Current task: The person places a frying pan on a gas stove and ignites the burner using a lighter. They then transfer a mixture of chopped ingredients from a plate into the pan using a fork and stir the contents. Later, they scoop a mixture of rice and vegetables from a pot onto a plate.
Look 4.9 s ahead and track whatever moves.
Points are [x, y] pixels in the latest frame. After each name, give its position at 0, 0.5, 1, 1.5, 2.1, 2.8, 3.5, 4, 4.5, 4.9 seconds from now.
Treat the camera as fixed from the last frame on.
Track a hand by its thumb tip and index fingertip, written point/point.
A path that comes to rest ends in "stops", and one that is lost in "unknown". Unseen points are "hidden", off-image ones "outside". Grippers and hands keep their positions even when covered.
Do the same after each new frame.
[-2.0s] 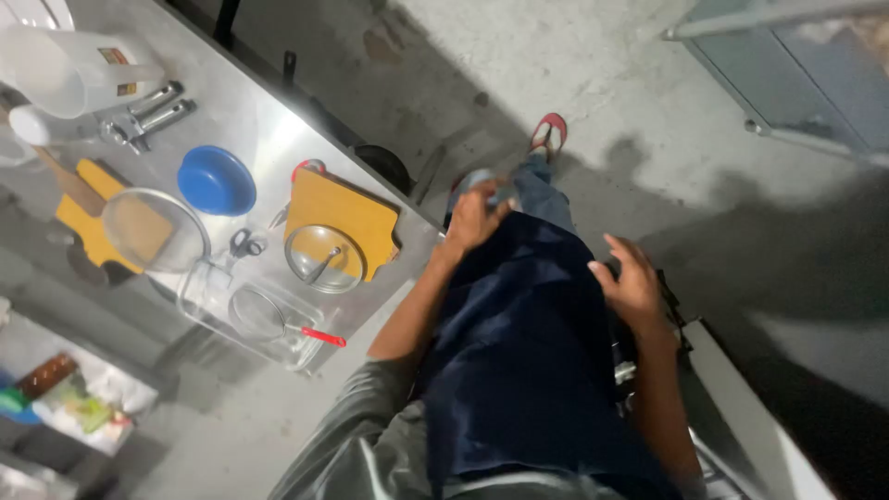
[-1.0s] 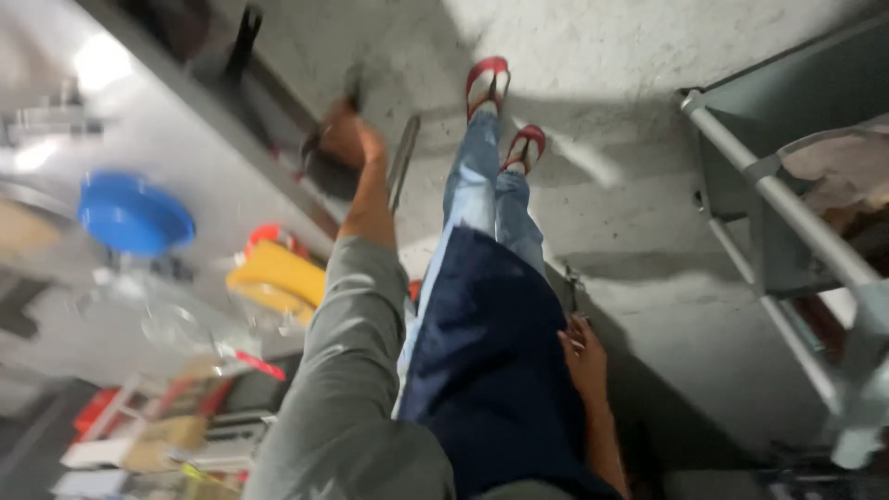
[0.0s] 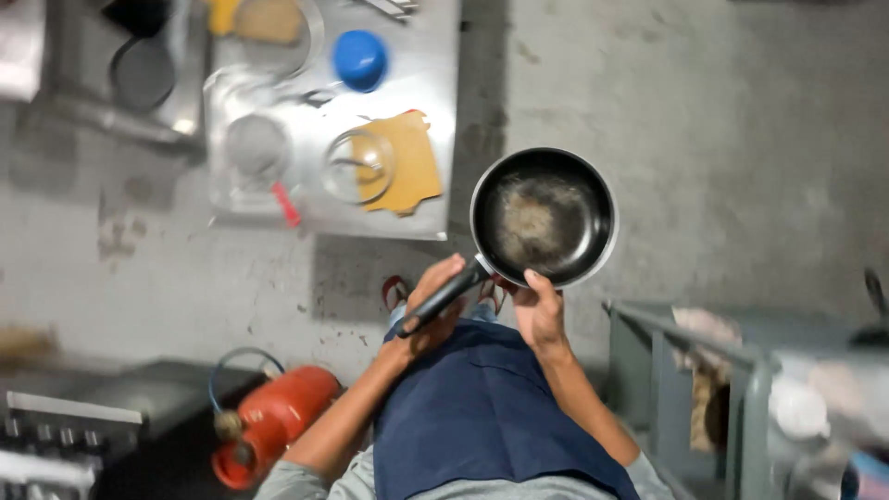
black frying pan: [545, 218] [174, 284] [11, 320] outside outside outside outside outside outside outside
left hand: [458, 297]/[449, 268] [237, 372]/[272, 350] [132, 374]/[142, 366] outside outside outside outside [26, 355]/[47, 348] [38, 380]/[59, 370] [15, 373]/[37, 359]
right hand: [531, 275]/[522, 252] [285, 294]/[279, 270] [86, 315]/[79, 277] outside outside outside outside outside outside outside

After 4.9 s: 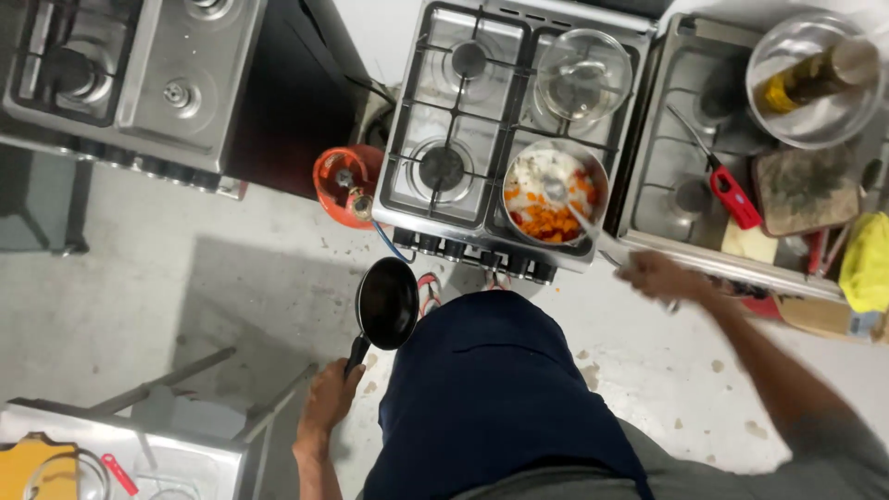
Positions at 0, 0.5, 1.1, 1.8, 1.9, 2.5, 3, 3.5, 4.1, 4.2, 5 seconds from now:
black frying pan: [388, 303] [368, 308] [312, 317] [474, 228] [512, 208] [557, 194] [527, 166] [491, 146] [482, 187] stops
steel saucepan of rice and vegetables: [554, 193] [499, 147] [467, 43] [469, 79] [469, 79] [469, 79] [469, 79] hidden hidden hidden hidden
red long-neck lighter: [733, 194] [733, 194] [733, 194] [733, 194] [733, 194] [733, 194] [718, 186] [728, 238] [645, 412] [648, 418] [699, 333]
left hand: [360, 367]/[351, 373] [348, 383]/[344, 404] [316, 413]/[330, 407] [410, 291]/[408, 309] [444, 264]/[452, 273] [492, 245]/[481, 236] [464, 237]/[457, 216] [437, 220]/[425, 192] [534, 326]/[529, 315] [541, 318]/[536, 309] [537, 284]/[527, 277]
right hand: [617, 272]/[630, 280] [525, 252]/[530, 264] [448, 121]/[447, 135] [528, 302]/[526, 300] [541, 319]/[540, 318] [672, 266]/[693, 252] [710, 212]/[719, 188] [710, 247]/[735, 234] [633, 430]/[649, 406] [637, 436]/[649, 409] [693, 357]/[694, 323]

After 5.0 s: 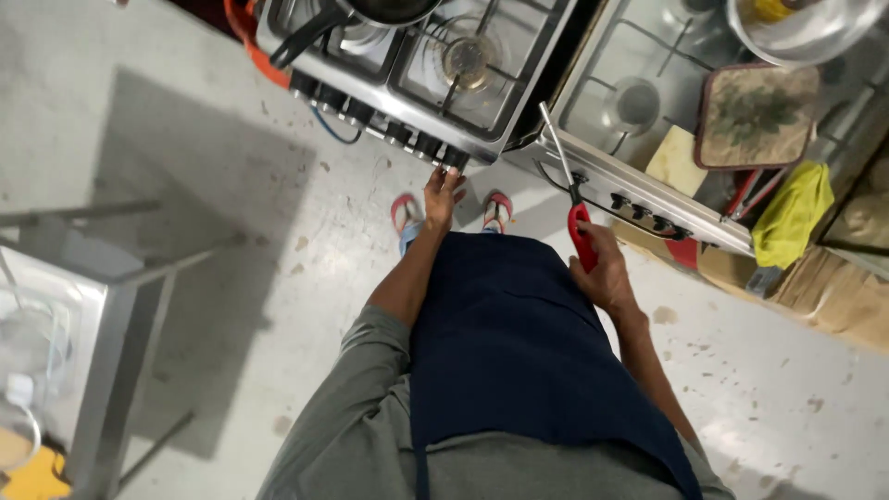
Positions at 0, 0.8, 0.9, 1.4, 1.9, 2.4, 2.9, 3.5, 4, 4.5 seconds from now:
black frying pan: [385, 10] [385, 10] [385, 10] [385, 10] outside [438, 19] [476, 52] [468, 53] [468, 55] [475, 46]
red long-neck lighter: [581, 232] [554, 221] [554, 222] [535, 186] [530, 183] [556, 182] [646, 122] [637, 119] stops
left hand: [453, 169]/[450, 163] [446, 163]/[467, 177] [456, 171]/[469, 181] [334, 94]/[318, 66] [331, 44]/[320, 18] [360, 98]/[350, 71] [383, 98]/[382, 63] [370, 112]/[359, 67] [366, 107]/[370, 79] [355, 23]/outside
right hand: [571, 259]/[581, 223] [551, 247]/[552, 210] [552, 249]/[552, 212] [532, 218]/[532, 186] [533, 218]/[528, 196] [548, 211]/[552, 180] [630, 144]/[669, 107] [573, 190]/[608, 166] [540, 195]/[572, 174] [539, 212]/[571, 191]

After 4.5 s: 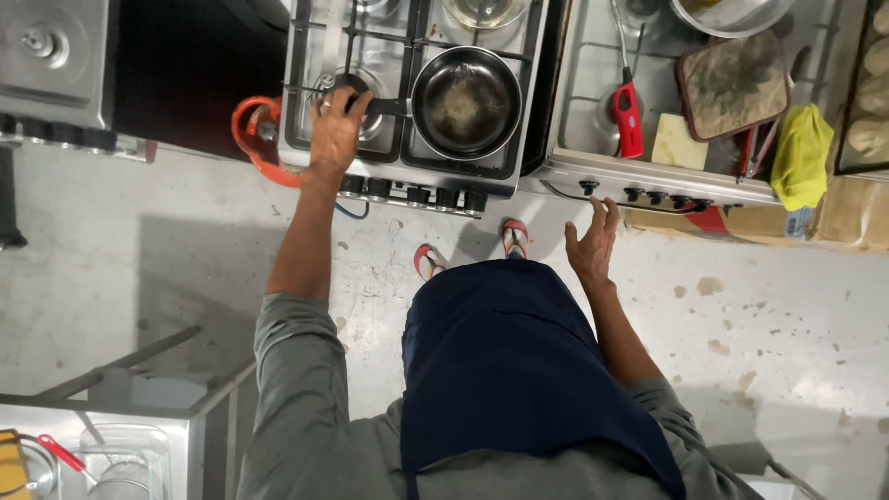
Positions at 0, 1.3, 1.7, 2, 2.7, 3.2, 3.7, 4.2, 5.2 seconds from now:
left hand: [361, 116]/[369, 92] [472, 189]/[464, 136] [523, 275]/[528, 264] [679, 317]/[681, 313] unknown
right hand: [568, 225]/[592, 199] [484, 181]/[506, 133] [561, 270]/[559, 267] [732, 353]/[729, 341] unknown

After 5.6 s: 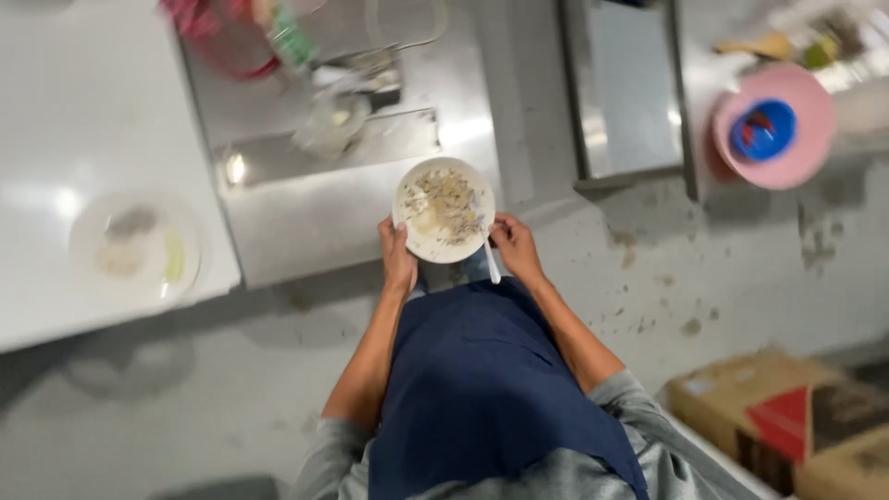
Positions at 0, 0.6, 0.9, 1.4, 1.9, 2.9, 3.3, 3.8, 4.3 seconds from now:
white plate: [444, 210] [544, 333] [546, 336] [575, 277] [657, 198] [867, 60] outside outside outside
metal fork: [489, 253] [489, 253] [489, 253] [489, 253] [489, 253] [835, 92] outside outside outside
chopped ingredient mixture: [447, 204] [544, 332] [547, 333] [575, 275] [654, 197] [858, 64] outside outside outside
left hand: [403, 225]/[399, 214] [504, 332]/[508, 327] [513, 328]/[517, 324] [547, 264]/[551, 264] [629, 183]/[631, 184] [836, 46]/[830, 50] outside outside outside
right hand: [492, 225]/[490, 217] [562, 356]/[559, 348] [573, 350]/[573, 345] [563, 336]/[566, 337] [582, 300]/[583, 303] [822, 100]/[825, 101] outside outside outside

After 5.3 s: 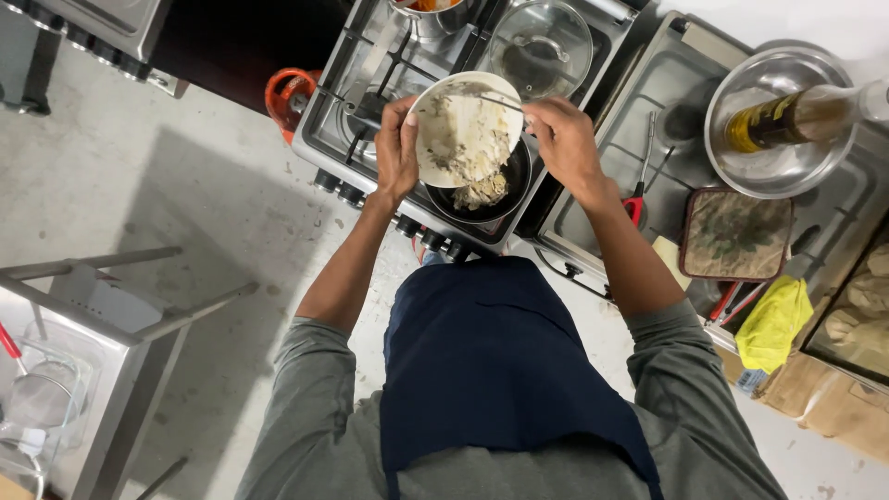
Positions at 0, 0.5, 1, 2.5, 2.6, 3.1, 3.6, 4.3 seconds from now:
metal fork: [490, 97] [506, 159] [550, 151] [573, 126] [561, 129] [593, 142] [604, 180] [573, 180]
left hand: [409, 114]/[417, 102] [415, 116]/[419, 104] [426, 118]/[426, 103] [426, 120]/[426, 105] [424, 118]/[426, 103] stops
right hand: [532, 116]/[524, 106] [541, 155]/[525, 145] [564, 140]/[553, 129] [565, 112]/[557, 102] [555, 117]/[548, 108] [581, 128]/[574, 118] [578, 142]/[568, 130] [573, 146]/[560, 142]

